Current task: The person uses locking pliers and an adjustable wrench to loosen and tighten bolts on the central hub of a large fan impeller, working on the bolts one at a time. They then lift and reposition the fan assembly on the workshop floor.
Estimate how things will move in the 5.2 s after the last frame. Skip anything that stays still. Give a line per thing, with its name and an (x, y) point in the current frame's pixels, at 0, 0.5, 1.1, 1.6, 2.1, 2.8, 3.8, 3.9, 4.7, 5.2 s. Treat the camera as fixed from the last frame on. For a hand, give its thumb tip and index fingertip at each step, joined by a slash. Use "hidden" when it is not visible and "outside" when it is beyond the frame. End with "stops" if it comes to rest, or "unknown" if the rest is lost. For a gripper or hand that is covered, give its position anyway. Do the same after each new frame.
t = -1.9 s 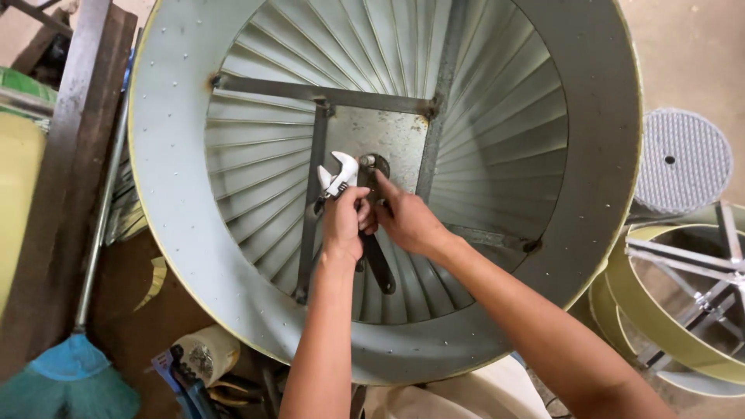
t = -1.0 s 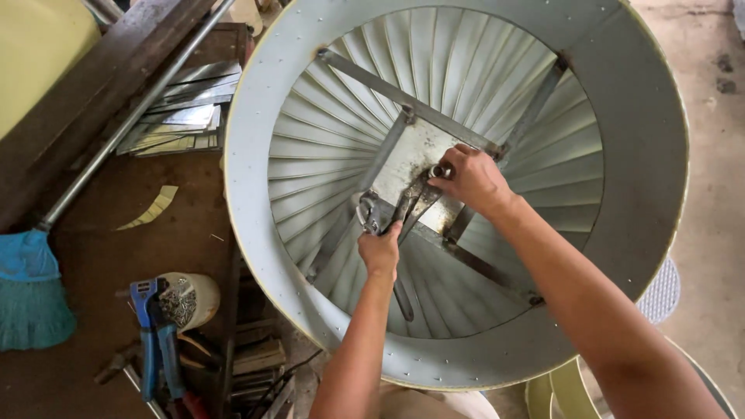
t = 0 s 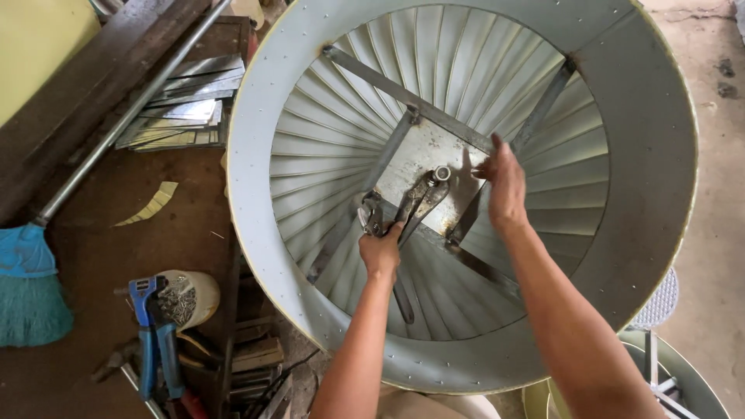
right hand: (509, 141)/(494, 140) (471, 158)/(464, 143) (427, 186)/(443, 159) (429, 189)/(449, 168) (439, 187)/(459, 162) (427, 189)/(442, 165) (436, 186)/(443, 155) (434, 181)/(452, 162) (433, 190)/(438, 146) (428, 184)/(434, 152)

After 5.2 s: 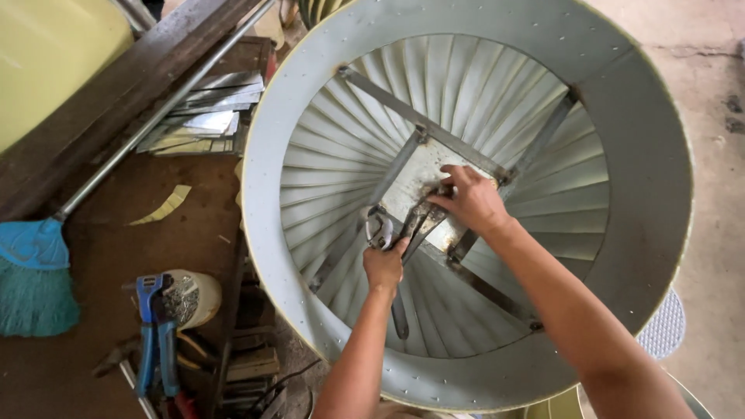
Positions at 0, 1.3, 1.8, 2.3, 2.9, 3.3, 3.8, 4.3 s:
adjustable wrench with black handle: (388, 274) (531, 231) (477, 250) (470, 252) (464, 261) (459, 263) (461, 252) (515, 224)
dark steel locking pliers: (414, 229) (407, 235) (405, 235) hidden hidden hidden (382, 232) (412, 228)
left hand: (408, 240)/(402, 252) (454, 197)/(429, 186) (448, 198)/(434, 183) (444, 195)/(436, 181) (445, 201)/(428, 196) (435, 202)/(420, 198) (443, 200)/(418, 195) (408, 265)/(389, 251)
right hand: (433, 202)/(440, 172) (509, 222)/(513, 234) (455, 245)/(471, 253) (449, 243)/(460, 252) (444, 251)/(451, 254) (439, 251)/(449, 255) (442, 249)/(448, 250) (483, 225)/(495, 235)

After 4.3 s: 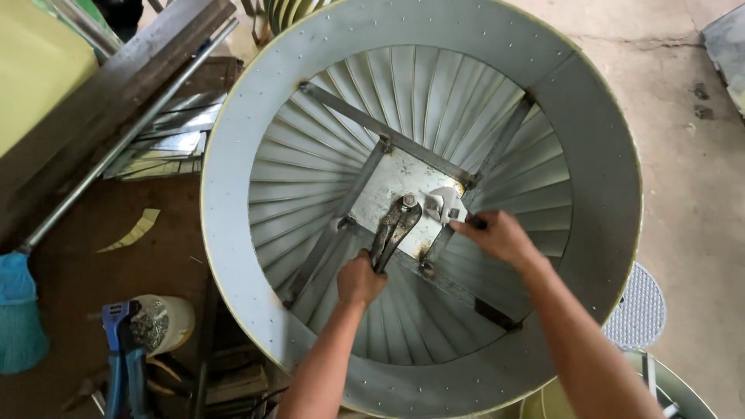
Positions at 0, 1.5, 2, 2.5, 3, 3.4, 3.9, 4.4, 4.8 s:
adjustable wrench with black handle: (487, 226) (359, 184) (512, 161) (462, 251) (453, 255) (456, 254) (453, 244) (447, 269) (470, 201)
small steel hex nut: (409, 201) hidden (413, 197) (420, 215) (414, 211) (409, 209) (402, 205) stops
left hand: (386, 274)/(368, 261) (383, 270)/(374, 263) (421, 210)/(389, 210) (421, 215)/(407, 211) (404, 203)/(401, 211) (415, 211)/(394, 212) (416, 212)/(389, 205) (432, 251)/(414, 258) (384, 246)/(363, 261)
right hand: (455, 229)/(469, 238) (341, 193)/(343, 173) (506, 124)/(505, 138) (444, 228)/(452, 237) (431, 233)/(440, 238) (441, 224)/(440, 239) (443, 215)/(443, 225) (446, 268)/(458, 257) (448, 205)/(461, 212)

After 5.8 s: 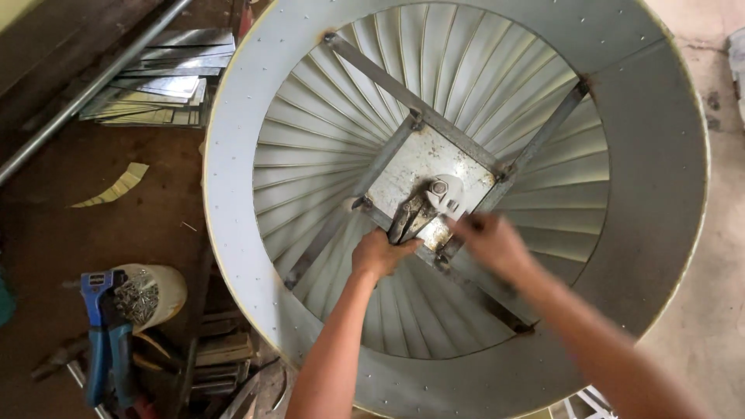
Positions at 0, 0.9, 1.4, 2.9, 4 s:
adjustable wrench with black handle: (477, 229) (376, 178) (467, 116) (371, 233) (377, 229)
dark steel locking pliers: (405, 226) (401, 248) (397, 237) (405, 224) (409, 217)
left hand: (422, 243)/(398, 247) (350, 161)/(336, 168) (449, 215)/(413, 202) (399, 231)/(376, 241) (401, 227)/(380, 238)
right hand: (449, 219)/(458, 225) (372, 193)/(368, 165) (450, 110)/(455, 117) (431, 204)/(432, 174) (432, 197)/(450, 177)

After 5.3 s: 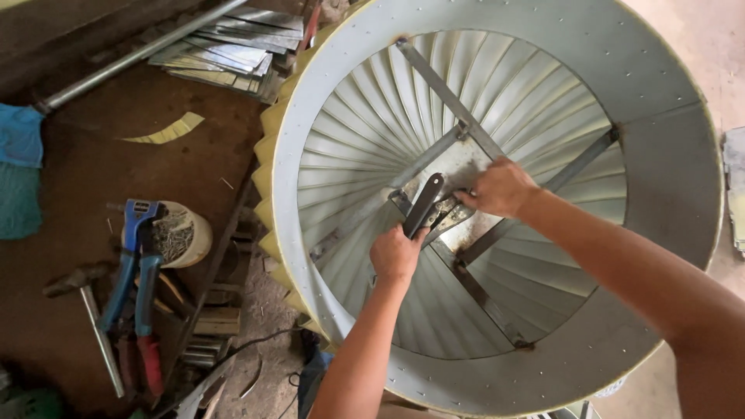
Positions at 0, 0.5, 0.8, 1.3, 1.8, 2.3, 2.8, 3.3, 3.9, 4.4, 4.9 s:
right hand: (458, 207)/(489, 203) (469, 213)/(475, 182) (462, 197)/(464, 183) (462, 208)/(479, 190) (467, 207)/(485, 198) (465, 207)/(469, 188) (463, 208)/(480, 192) (465, 205)/(473, 188) (459, 204)/(486, 194) (461, 209)/(473, 193) (458, 205)/(482, 195)

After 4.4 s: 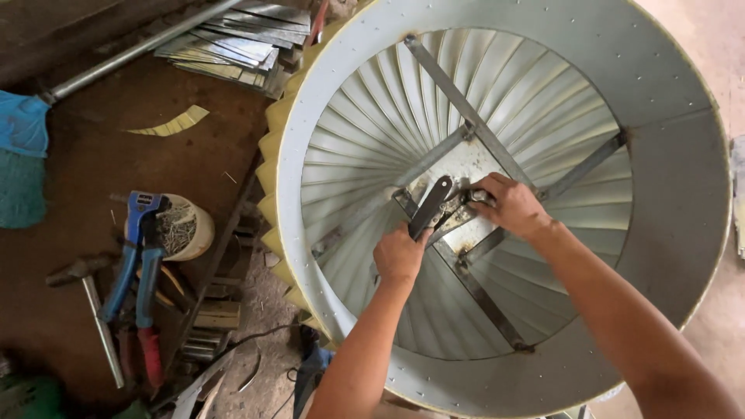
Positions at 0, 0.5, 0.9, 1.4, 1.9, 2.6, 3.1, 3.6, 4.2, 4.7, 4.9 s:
adjustable wrench with black handle: (413, 232) (413, 230) (414, 231) (414, 229) (415, 231) (561, 211) (525, 190) (526, 180) (523, 185) (515, 193) (519, 194)
dark steel locking pliers: (442, 220) (442, 219) (444, 218) (443, 217) (445, 219) (435, 215) (425, 218) stops
left hand: (432, 228)/(409, 234) (431, 229)/(410, 235) (432, 229)/(411, 235) (431, 228)/(410, 234) (432, 227)/(410, 230) (449, 238)/(405, 211) (435, 238)/(398, 230) (435, 236)/(400, 225) stops
right hand: (465, 207)/(477, 190) (461, 202)/(486, 192) (460, 198)/(484, 190) (470, 209)/(469, 183) (461, 195)/(486, 191) (534, 227)/(546, 220) (500, 195)/(518, 183) (491, 193)/(513, 183) (486, 194)/(500, 191) (482, 197)/(495, 195) (478, 201)/(497, 192)

